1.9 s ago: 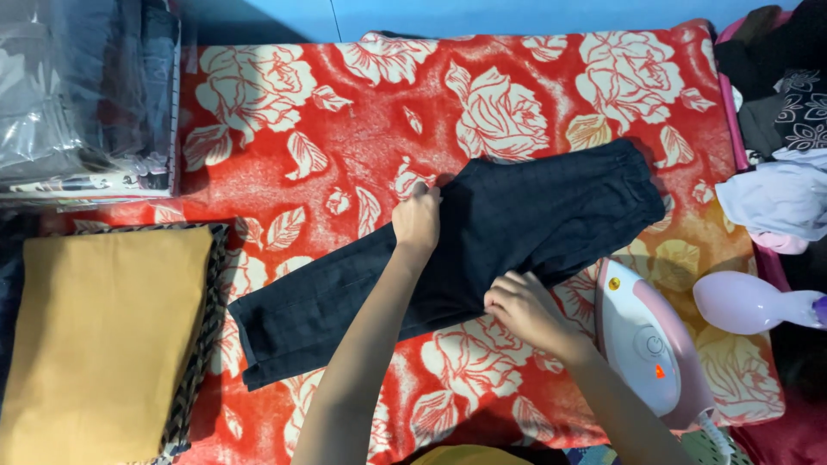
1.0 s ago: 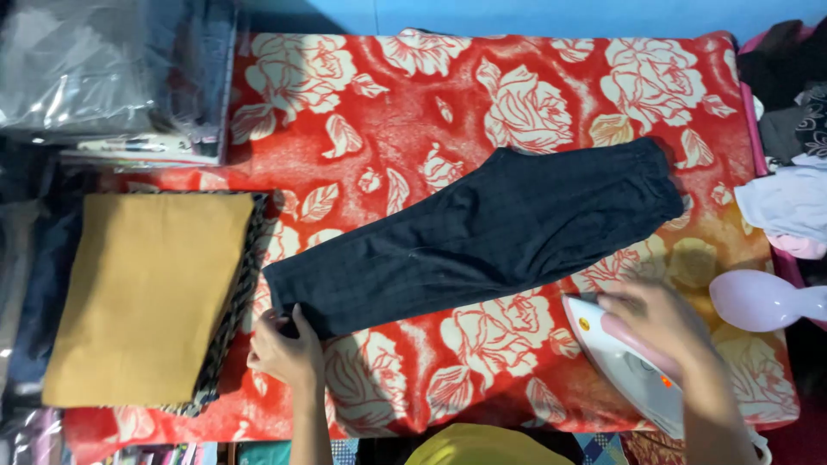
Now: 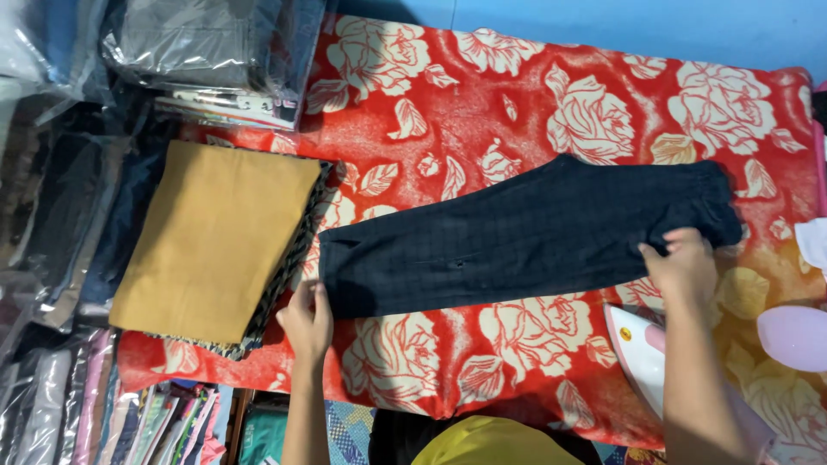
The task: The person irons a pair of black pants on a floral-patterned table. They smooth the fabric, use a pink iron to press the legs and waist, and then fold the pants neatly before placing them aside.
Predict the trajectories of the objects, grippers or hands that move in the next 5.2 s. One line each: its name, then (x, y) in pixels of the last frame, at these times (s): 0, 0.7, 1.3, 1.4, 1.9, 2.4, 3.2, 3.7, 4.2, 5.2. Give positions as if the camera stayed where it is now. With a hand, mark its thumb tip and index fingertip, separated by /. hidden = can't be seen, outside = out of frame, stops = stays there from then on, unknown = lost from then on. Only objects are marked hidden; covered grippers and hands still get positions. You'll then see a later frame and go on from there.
black checked pants: (532, 238) (515, 235) (528, 233) (525, 234) (532, 229) (531, 230) (529, 225) (528, 227) (530, 229) (594, 175)
left hand: (320, 289)/(321, 285) (317, 254)/(325, 238) (309, 243)/(317, 227) (339, 256)/(342, 240) (374, 279)/(353, 238) (370, 254)/(375, 232) (400, 267)/(386, 233) (402, 269)/(388, 234) (418, 299)/(387, 235) (361, 260)/(386, 220)
right hand: (638, 248)/(657, 240) (328, 288)/(341, 295) (355, 282)/(358, 279) (441, 214)/(440, 215) (545, 151)/(560, 150) (444, 308)/(447, 306) (671, 248)/(679, 252) (646, 245)/(653, 251) (674, 262)/(672, 266) (780, 185)/(777, 192)

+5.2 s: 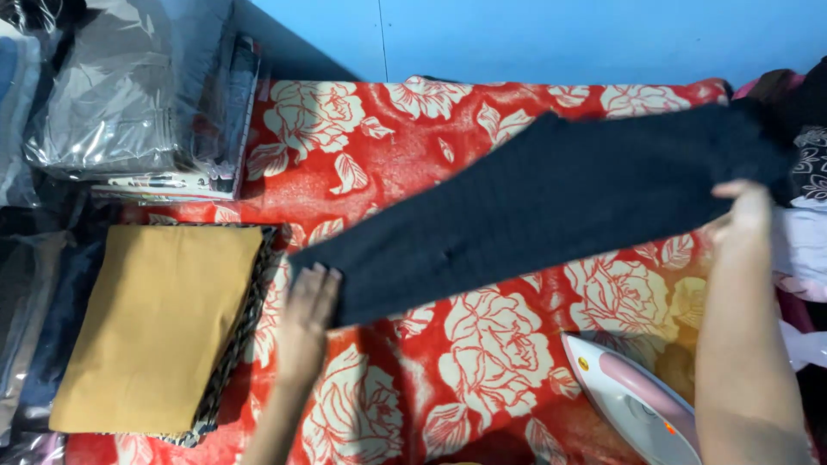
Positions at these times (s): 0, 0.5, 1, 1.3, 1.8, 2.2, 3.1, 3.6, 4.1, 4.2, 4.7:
black checked pants: (532, 204) (512, 236) (496, 245) (486, 245) (478, 249) (488, 236) (502, 243) stops
lilac spray bottle: (763, 343) (763, 343) (763, 343) (763, 343) (763, 343) (763, 343) (763, 343) (763, 343) (763, 343) (763, 343) (808, 344)
left hand: (315, 317)/(333, 275) (337, 269)/(332, 258) (350, 266)/(339, 261) (332, 267)/(323, 272) (306, 278)/(290, 286) (301, 280)/(281, 287) (531, 286)/(517, 230) (547, 295)/(526, 226) (533, 227)/(531, 191) (532, 219)/(533, 183) (429, 281)/(418, 243)
right hand: (716, 188)/(716, 194) (371, 354)/(364, 333) (344, 348)/(344, 320) (326, 354)/(331, 327) (501, 175)/(509, 175) (500, 152)/(508, 157) (586, 236)/(593, 201) (583, 220)/(601, 179) (608, 291)/(614, 250) (645, 309)/(650, 286) outside

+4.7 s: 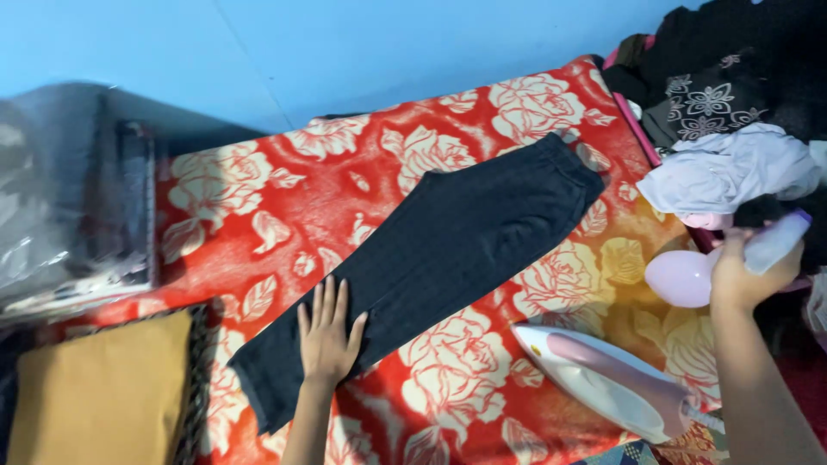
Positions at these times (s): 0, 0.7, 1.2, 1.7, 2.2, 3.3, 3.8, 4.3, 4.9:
black checked pants: (426, 265) (426, 265) (426, 265) (426, 265) (428, 247) (416, 260) (418, 254) (417, 260) (417, 260)
pink and white iron: (605, 377) (605, 377) (605, 377) (605, 377) (605, 377) (322, 318) (295, 328) (322, 314) (419, 268)
lilac spray bottle: (711, 271) (523, 362) outside (533, 404) (670, 267) (586, 314) stops
left hand: (365, 315)/(344, 281) (255, 383)/(233, 366) (217, 411)/(203, 383) (243, 386)/(220, 372) (251, 345)/(232, 352) (232, 354)/(213, 356) (230, 359)/(227, 350) (254, 355)/(255, 337) (321, 384)/(276, 333)
right hand: (729, 235)/(769, 226) (517, 307)/(528, 277) (386, 444)/(392, 418) (537, 342)/(542, 317) (706, 217)/(747, 228) (283, 320)/(321, 299) (260, 349)/(295, 319) (294, 333)/(327, 300) (395, 275)/(427, 253)

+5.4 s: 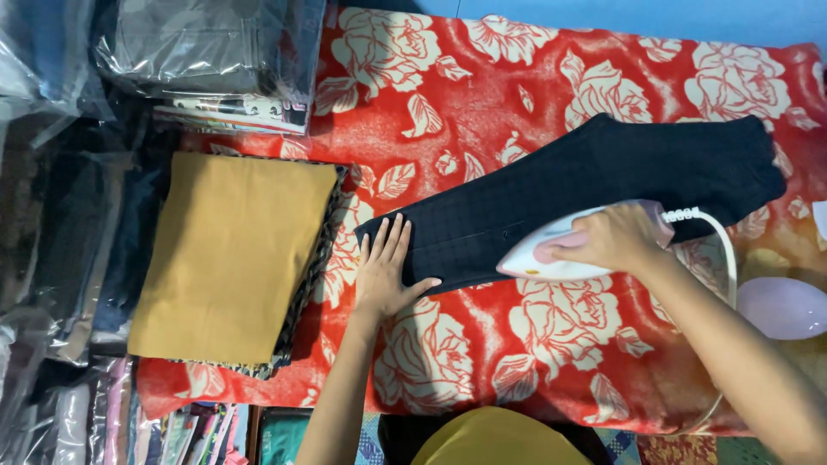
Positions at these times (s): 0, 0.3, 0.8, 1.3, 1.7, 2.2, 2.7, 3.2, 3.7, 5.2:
pink and white iron: (587, 243) (580, 256) (533, 269) (514, 239) (508, 214) (456, 227) (477, 231) (574, 240) (547, 244) (460, 232)
left hand: (439, 285)/(409, 223) (437, 284)/(409, 225) (406, 279)/(386, 240) (402, 266)/(387, 232) (417, 266)/(387, 222) (377, 266)/(344, 220) (390, 245)/(366, 215) (420, 263)/(407, 224) (427, 272)/(401, 223) (374, 251)/(340, 242)
right hand: (548, 257)/(583, 242) (545, 267)/(581, 252) (489, 275)/(527, 261) (474, 236)/(515, 223) (467, 215)/(508, 202) (409, 239)/(447, 220) (432, 237)/(466, 217) (540, 243)/(574, 230) (507, 256)/(542, 238) (410, 238)/(449, 219)

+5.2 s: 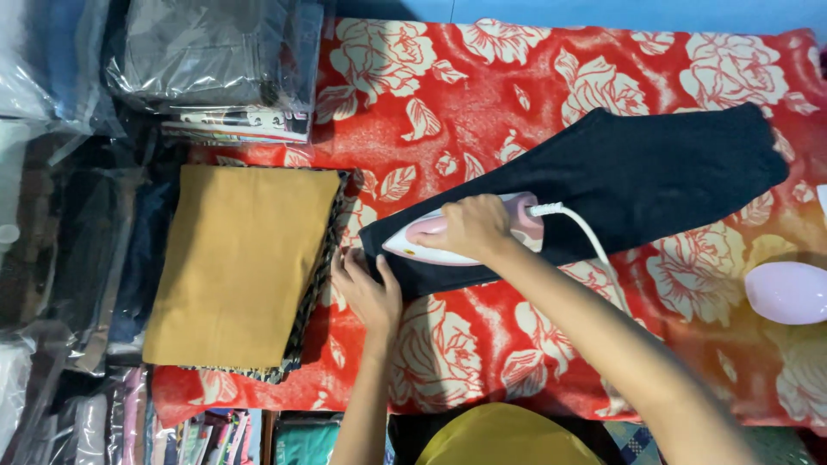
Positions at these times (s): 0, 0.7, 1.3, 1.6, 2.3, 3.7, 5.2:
black checked pants: (576, 191) (579, 196) (473, 231) stops
pink and white iron: (465, 231) (622, 317) (613, 310) (517, 216) (490, 203) (524, 259) (511, 241)
left hand: (382, 256)/(349, 248) (390, 238)/(375, 245) (262, 258)/(225, 268) (431, 257)/(406, 230) (442, 263)/(405, 234) (419, 261)/(400, 230) (448, 247)/(438, 214)
right hand: (417, 241)/(454, 221) (588, 283)/(624, 304) (577, 293)/(618, 298) (476, 222)/(512, 206) (445, 213)/(482, 192) (483, 288)/(510, 260) (508, 195)/(528, 178)

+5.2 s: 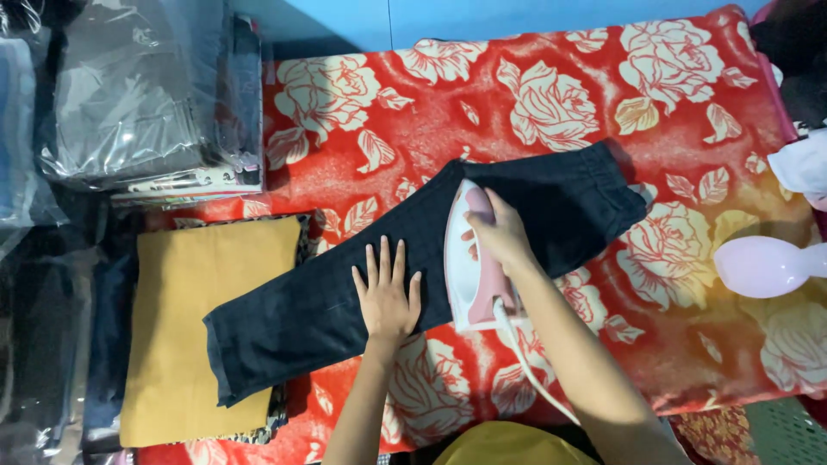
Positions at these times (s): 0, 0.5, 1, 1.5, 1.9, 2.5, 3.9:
pink and white iron: (478, 258) (504, 226) (492, 241) (468, 285) (527, 254) (508, 278) (609, 297)
left hand: (418, 275)/(403, 243) (395, 274)/(385, 244) (394, 275)/(385, 244) (394, 273)/(387, 243) (393, 273)/(387, 244) (394, 271)/(386, 242) (410, 275)/(384, 243)
right hand: (467, 215)/(485, 193) (532, 178)/(570, 177) (528, 181)/(559, 176) (496, 232)/(534, 228) (558, 202)/(595, 207) (538, 218)/(563, 221) (594, 237)/(600, 231)

